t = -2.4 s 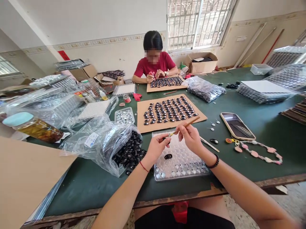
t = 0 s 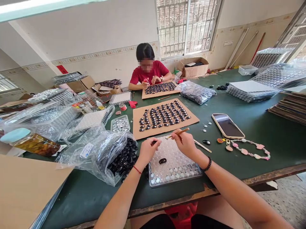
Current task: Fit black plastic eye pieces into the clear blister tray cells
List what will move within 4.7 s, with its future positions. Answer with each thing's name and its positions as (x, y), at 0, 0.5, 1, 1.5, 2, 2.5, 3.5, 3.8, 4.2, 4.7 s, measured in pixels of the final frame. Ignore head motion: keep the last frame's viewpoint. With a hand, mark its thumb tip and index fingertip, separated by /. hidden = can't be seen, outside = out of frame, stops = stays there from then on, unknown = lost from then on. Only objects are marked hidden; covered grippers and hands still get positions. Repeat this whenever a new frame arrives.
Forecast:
wooden pick-up stick with yellow tip: (178, 134) (173, 141) (170, 145) (178, 128) (178, 129) (174, 145) (172, 139) (170, 139) (168, 140) (172, 134)
black oval eye piece: (154, 142) (161, 144) (159, 144) (142, 121) hidden hidden hidden hidden hidden hidden
left hand: (160, 141)/(159, 143) (166, 146)/(165, 142) (166, 144)/(165, 142) (143, 117)/(144, 118) (140, 111)/(140, 112) (150, 138)/(152, 135) (164, 145)/(162, 141) (162, 144)/(164, 139) (164, 146)/(165, 148) (162, 142)/(163, 138)
right hand: (173, 134)/(172, 138) (169, 142)/(168, 144) (166, 147)/(165, 148) (178, 125)/(174, 130) (176, 126)/(173, 132) (169, 149)/(170, 154) (168, 141)/(168, 142) (167, 142)/(166, 143) (167, 143)/(167, 145) (171, 133)/(170, 136)

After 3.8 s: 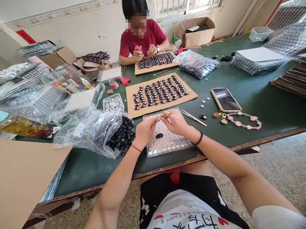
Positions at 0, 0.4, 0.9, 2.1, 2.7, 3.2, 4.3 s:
wooden pick-up stick with yellow tip: (165, 116) (163, 117) (167, 110) (172, 115) (173, 115) (172, 116) (186, 98)
black oval eye piece: hidden hidden hidden (156, 119) (158, 120) (158, 119) (135, 91)
left hand: (157, 121)/(159, 116) (159, 123)/(160, 125) (157, 118)/(158, 115) (160, 119)/(161, 117) (165, 122)/(162, 117) (164, 122)/(163, 116) (136, 90)/(135, 89)
right hand: (162, 118)/(161, 120) (162, 120)/(162, 121) (166, 109)/(165, 113) (167, 116)/(166, 119) (168, 116)/(167, 119) (167, 117)/(166, 120) (186, 93)/(183, 100)

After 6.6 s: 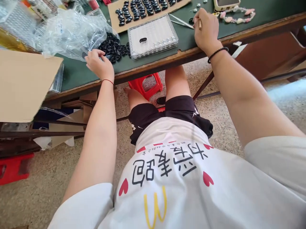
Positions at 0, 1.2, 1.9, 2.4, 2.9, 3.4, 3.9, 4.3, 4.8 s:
wooden pick-up stick with yellow tip: (200, 23) outside (219, 13) (207, 22) (209, 18) (213, 7) outside (200, 5) (193, 13)
left hand: (102, 57)/(103, 56) (105, 62)/(104, 60) (103, 63)/(101, 59) (103, 63)/(103, 57) (105, 62)/(103, 56) (103, 57)/(101, 54) (95, 59)/(93, 56) (84, 55)/(81, 52) outside
right hand: (199, 20)/(196, 21) outside unknown

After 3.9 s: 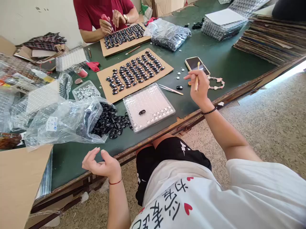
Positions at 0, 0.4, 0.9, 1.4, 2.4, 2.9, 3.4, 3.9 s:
wooden pick-up stick with yellow tip: (197, 76) (188, 83) (182, 85) (143, 81) (106, 71) (126, 52) (146, 103) (150, 90)
left hand: (103, 151)/(100, 149) (91, 153)/(88, 153) (74, 114)/(72, 111) (79, 114)/(79, 110) (73, 118)/(76, 115) (96, 111)/(98, 107) (122, 102)/(126, 100) (139, 105)/(138, 99)
right hand: (194, 76)/(187, 75) (183, 84)/(182, 81) (179, 87)/(177, 85) (137, 83)/(135, 80) (110, 76)/(107, 77) (117, 54)/(119, 64) (141, 108)/(152, 109) (143, 90)/(145, 98)

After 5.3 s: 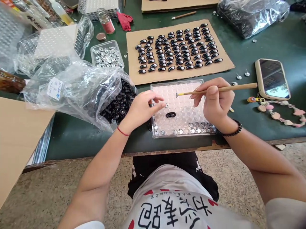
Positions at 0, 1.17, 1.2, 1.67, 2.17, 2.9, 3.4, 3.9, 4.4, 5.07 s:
wooden pick-up stick with yellow tip: (218, 90) (198, 106) (198, 106) (193, 110) (211, 85) (213, 82) (211, 78) (197, 92) (196, 96) (194, 101)
black oval eye piece: (171, 114) (167, 105) (167, 105) (166, 105) (159, 87) (144, 58) (136, 43) stops
small silver stud: (177, 95) (171, 104) (171, 104) hidden hidden hidden hidden hidden hidden hidden
left hand: (167, 105)/(164, 102) (174, 109)/(174, 101) (174, 109)/(174, 101) (174, 108)/(174, 103) (166, 87)/(165, 84) unknown
right hand: (212, 87)/(198, 90) (186, 107)/(183, 108) (185, 108)/(182, 109) (181, 112)/(181, 112) (215, 70)/(207, 86) (215, 67)/(208, 86) (210, 71)/(198, 84) (188, 93)/(186, 98) (187, 98)/(187, 100) (186, 102)/(186, 102)

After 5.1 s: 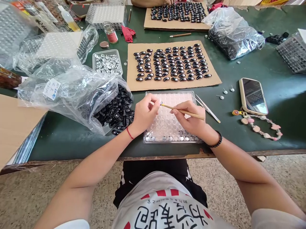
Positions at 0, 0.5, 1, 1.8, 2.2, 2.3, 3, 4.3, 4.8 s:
wooden pick-up stick with yellow tip: (182, 111) (190, 107) (203, 101) (204, 99) (203, 99) (203, 99) (206, 98) (189, 110) (188, 112)
small bunch of black oval eye pieces: hidden hidden hidden hidden (133, 100) (134, 92) (156, 105) (163, 108) (164, 107)
small silver stud: (160, 104) (163, 99) (169, 97) (170, 96) (170, 97) (170, 97) (172, 94) (168, 108) (168, 107)
left hand: (160, 101)/(157, 106) (164, 101)/(164, 96) (109, 63)/(101, 52) (143, 115)/(143, 109) (139, 99)/(138, 98) (138, 86)/(141, 90) (158, 96)/(164, 94) (171, 112)/(171, 106) (173, 112)/(172, 105)
right hand: (175, 111)/(175, 111) (181, 106)/(182, 108) (197, 97)/(196, 101) (198, 97)/(196, 101) (198, 97)/(195, 102) (196, 97)/(194, 101) (200, 95)/(197, 99) (180, 110)/(179, 113) (180, 111)/(178, 114)

